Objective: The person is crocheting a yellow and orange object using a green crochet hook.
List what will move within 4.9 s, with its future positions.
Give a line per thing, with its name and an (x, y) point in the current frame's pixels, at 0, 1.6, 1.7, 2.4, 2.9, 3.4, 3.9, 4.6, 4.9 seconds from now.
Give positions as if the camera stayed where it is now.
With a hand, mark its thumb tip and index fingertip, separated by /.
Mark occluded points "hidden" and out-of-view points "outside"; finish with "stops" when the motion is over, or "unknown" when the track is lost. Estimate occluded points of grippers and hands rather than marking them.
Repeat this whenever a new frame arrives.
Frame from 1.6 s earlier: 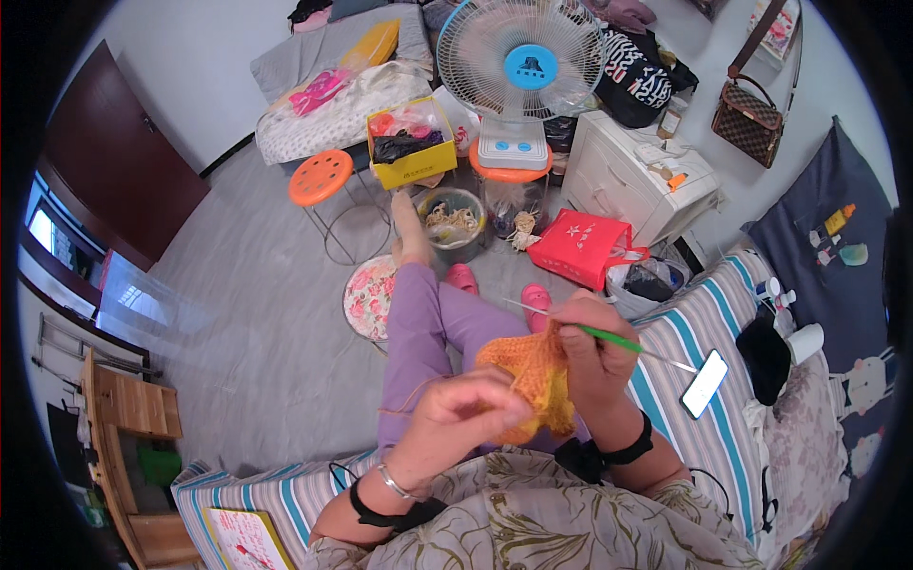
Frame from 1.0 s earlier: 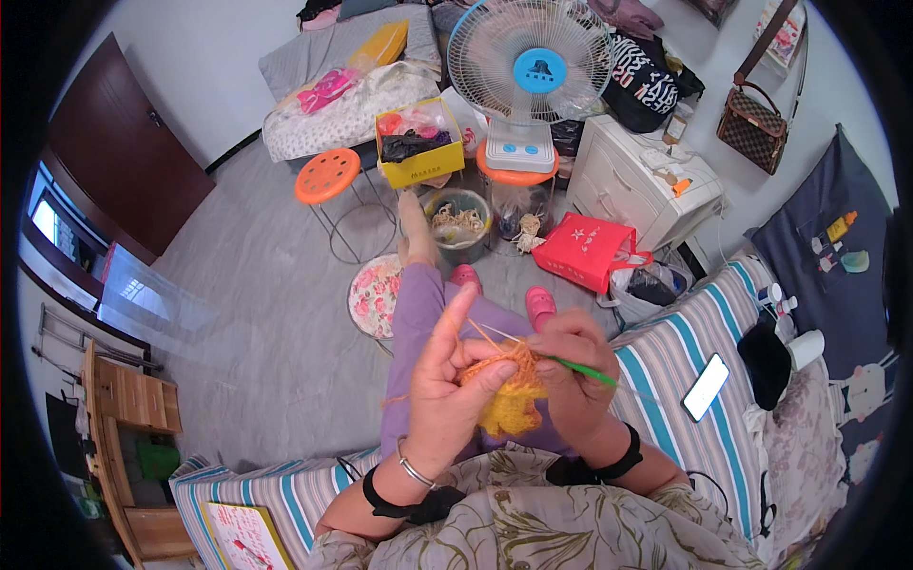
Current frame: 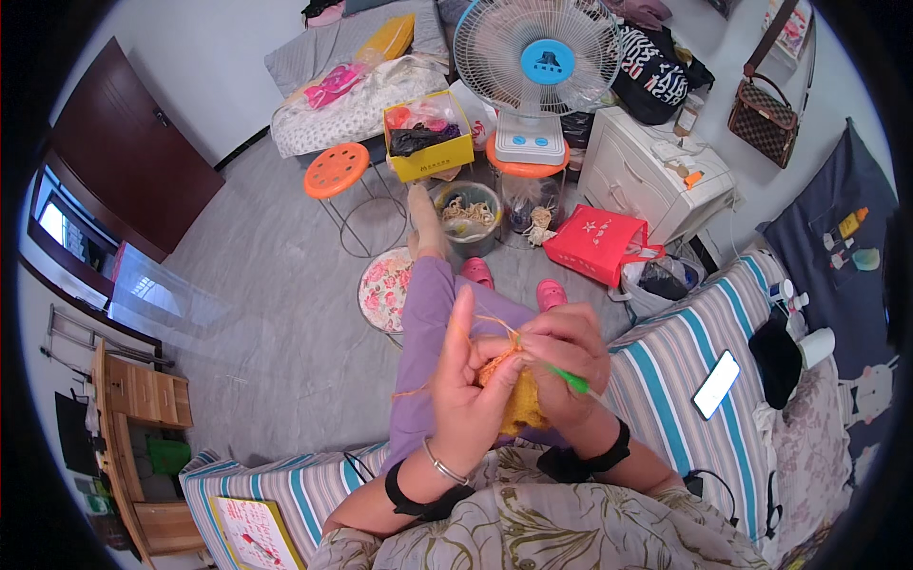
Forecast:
green crochet hook: (566, 378) (578, 328) (578, 330) (594, 358) (616, 359) (586, 377) (585, 337) (607, 330) (622, 351)
orange yarn strand: (492, 321) (493, 364) (492, 364) (413, 396) (449, 365) (487, 332) (481, 342) (478, 349) (474, 348)
left hand: (519, 361)/(463, 293) (499, 388)/(484, 326) (500, 388)/(484, 327) (521, 386)/(516, 339) (492, 431)/(497, 321) (524, 378)/(455, 298) (514, 374)/(460, 297) (506, 380)/(465, 291) (505, 378)/(456, 294)
right hand: (516, 355)/(522, 339) (570, 338)/(555, 340) (570, 339)/(554, 341) (548, 343)/(555, 325) (585, 352)/(589, 339) (536, 368)/(545, 350) (569, 343)/(554, 339) (599, 332)/(580, 335) (618, 358)/(597, 350)

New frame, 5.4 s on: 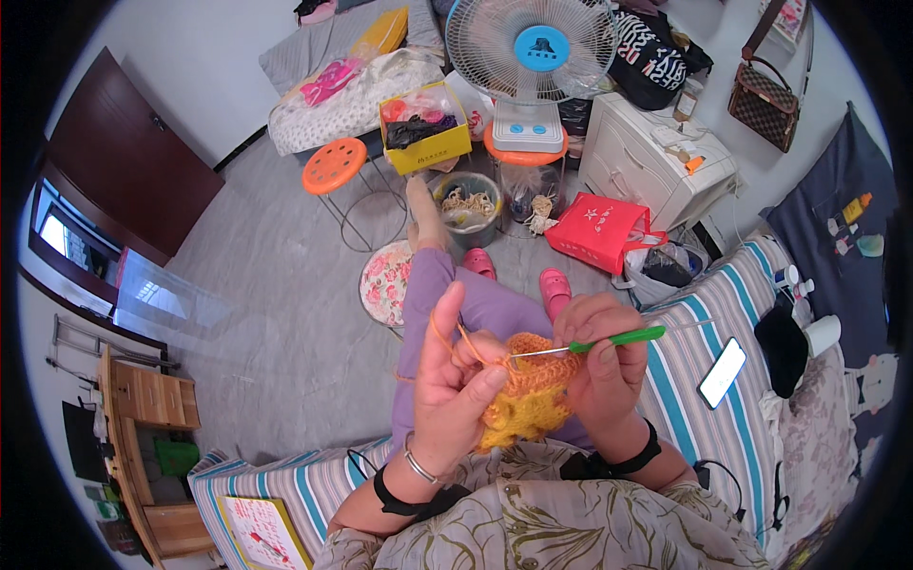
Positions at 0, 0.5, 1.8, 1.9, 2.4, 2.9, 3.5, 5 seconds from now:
yellow and orange crochet piece: (529, 393) (526, 403) (520, 403) (522, 401) (523, 383) (514, 396) (530, 381) (558, 469)
green crochet hook: (616, 339) (613, 357) (585, 381) (588, 381) (565, 333) (574, 302) (589, 299) (644, 369)
orange yarn strand: (469, 342) (474, 340) (459, 339) (462, 339) (415, 389) (484, 342) (500, 343) (396, 453)
left hand: (504, 372)/(453, 288) (504, 370)/(460, 285) (515, 373)/(421, 294) (516, 372)/(420, 295) (524, 352)/(457, 285) (504, 376)/(476, 285) (527, 384)/(499, 294) (517, 510)/(555, 469)
right hand: (600, 349)/(586, 338) (593, 370)/(577, 352) (546, 369)/(553, 355) (543, 371)/(551, 360) (524, 342)/(531, 329) (568, 306)/(549, 309) (582, 309)/(565, 317) (607, 368)/(599, 347)

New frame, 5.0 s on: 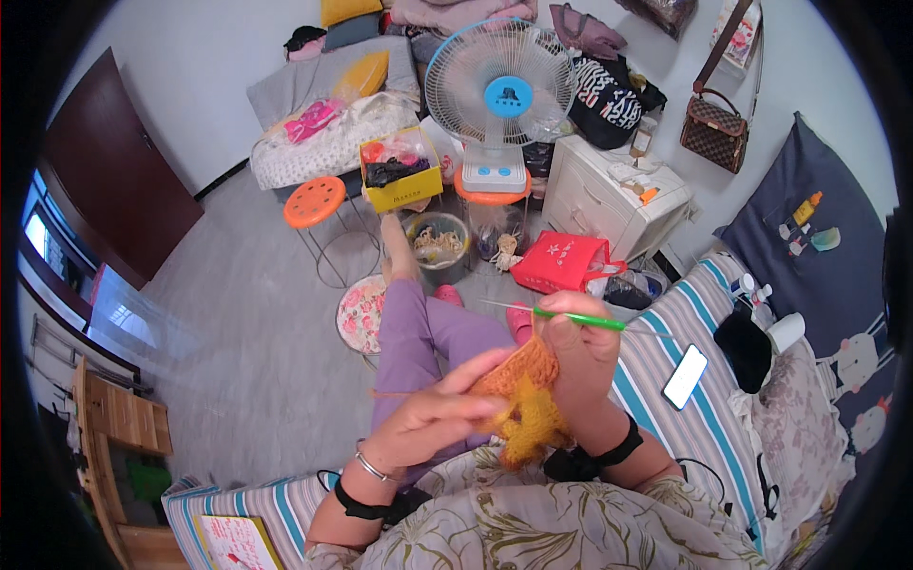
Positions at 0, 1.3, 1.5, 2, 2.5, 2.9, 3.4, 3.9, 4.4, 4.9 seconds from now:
yellow and orange crochet piece: (524, 402) (538, 496) (506, 486) (446, 402) (435, 330) (432, 334) (435, 366) (468, 384) (459, 398) (458, 380)
green crochet hook: (579, 318) (602, 361) (569, 356) (505, 345) (477, 333) (475, 290) (471, 334) (528, 313) (535, 344) (505, 326)
orange yarn strand: (392, 393) (510, 402) (477, 395) (414, 342) (416, 302) (410, 319) (333, 408) (348, 420) (373, 439) (416, 310)
left hand: (494, 442)/(521, 402) (515, 471)/(451, 357) (479, 458)/(431, 345) (427, 380)/(392, 309) (432, 326)/(396, 280) (417, 337)/(400, 291) (438, 365)/(418, 309) (430, 444)/(442, 407) (347, 445)/(385, 426) (452, 349)/(401, 285)
right hand: (551, 319)/(543, 304) (605, 363)/(578, 353) (570, 362)/(541, 358) (472, 355)/(468, 342) (445, 331)/(440, 313) (463, 302)/(458, 296) (434, 328)/(433, 311) (490, 313)/(481, 300) (487, 349)/(483, 332) (476, 338)/(472, 320)

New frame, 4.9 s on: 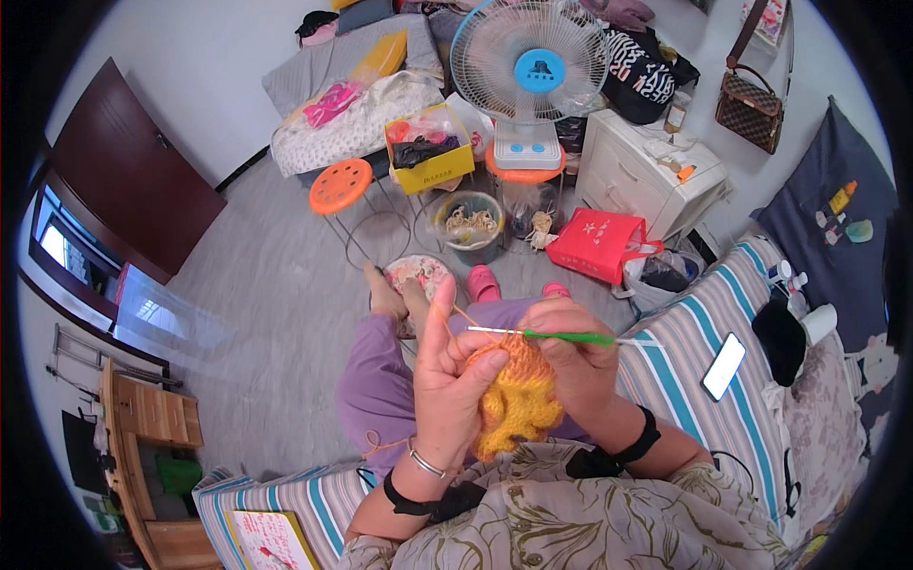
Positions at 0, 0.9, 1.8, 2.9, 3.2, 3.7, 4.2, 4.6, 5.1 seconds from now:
yellow and orange crochet piece: (515, 395) (506, 351) (507, 350) (511, 352) stops
green crochet hook: (569, 336) (537, 292) (551, 282) (566, 312) (551, 346) (549, 289) (550, 276) (566, 281) (553, 281)
orange yarn strand: (465, 315) (465, 305) (476, 327) (406, 406) (405, 401) stops
left hand: (507, 359)/(445, 285) (490, 330)/(444, 280) (492, 350)/(464, 290) (510, 344)/(469, 295) (510, 343)/(464, 294) (504, 338)/(473, 283) (494, 347)/(489, 302) (502, 353)/(493, 305) (500, 354)/(495, 308)
right hand: (536, 349)/(533, 330) (519, 304)/(512, 295) (543, 287)/(529, 297) (529, 322)/(530, 308) (507, 331)/(506, 315) (538, 293)/(524, 292) (552, 275)/(533, 288) (558, 282)/(542, 289) (555, 277)/(541, 293)

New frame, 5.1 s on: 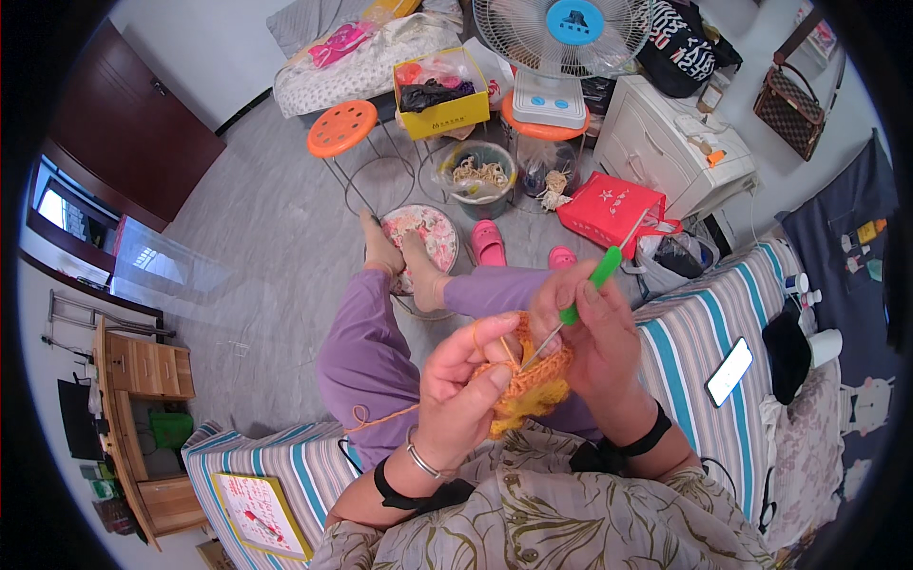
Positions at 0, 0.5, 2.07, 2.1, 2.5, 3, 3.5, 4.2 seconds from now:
yellow and orange crochet piece: (531, 379) (546, 380) (523, 394) (513, 404) (472, 513) (399, 565) (436, 542) (409, 381)
green crochet hook: (591, 285) (633, 366) (409, 295) (388, 301) (282, 456) (272, 526) (278, 469) (334, 358)
orange yarn strand: (388, 416) (399, 427) hidden hidden hidden hidden hidden (405, 448)
left hand: (511, 371)/(510, 309) (535, 367)/(518, 304) (387, 365)/(422, 374) (365, 373)/(401, 378) (301, 501)/(330, 498) (295, 547)/(312, 554) (296, 499)/(310, 503) (341, 377)/(351, 373)
right hand: (595, 281)/(572, 297) (588, 342)/(594, 327) (544, 366)/(490, 340) (547, 379)/(492, 351) (520, 480)/(503, 465) (498, 552)/(456, 522) (495, 496)/(496, 481) (440, 390)/(442, 335)

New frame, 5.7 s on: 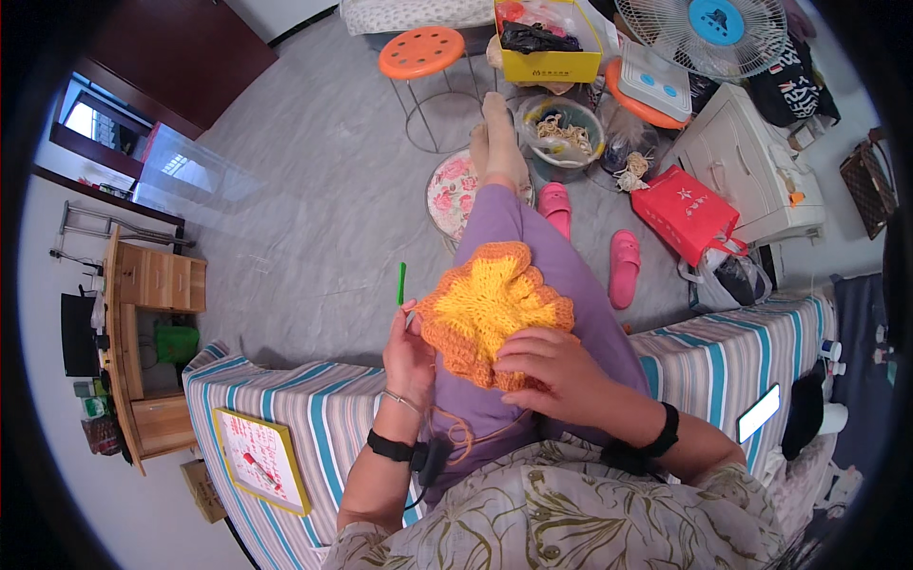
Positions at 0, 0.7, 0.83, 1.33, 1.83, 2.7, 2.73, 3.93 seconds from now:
yellow and orange crochet piece: (489, 312) (540, 391) (541, 404) (557, 409) (663, 491) (574, 526) (574, 513) (757, 360)
green crochet hook: (402, 284) (596, 316) (627, 354) (679, 426) (799, 407) (714, 480) (708, 458) (829, 344)
orange yarn strand: (456, 432) hidden hidden hidden (484, 539) (469, 542) (469, 511) (446, 424)
left hand: (400, 311)/(417, 302) (533, 338)/(548, 338) (550, 346)/(552, 340) (572, 426)/(580, 404) (430, 474)/(426, 455) (424, 470)/(415, 467) (431, 451)/(426, 447) (154, 429)/(158, 426)
right hand: (512, 400)/(504, 364) (565, 343)/(540, 322) (582, 363)/(567, 346) (617, 414)/(609, 385) (745, 395)/(747, 369) (679, 467)/(670, 452) (677, 447)/(669, 431) (808, 315)/(807, 303)

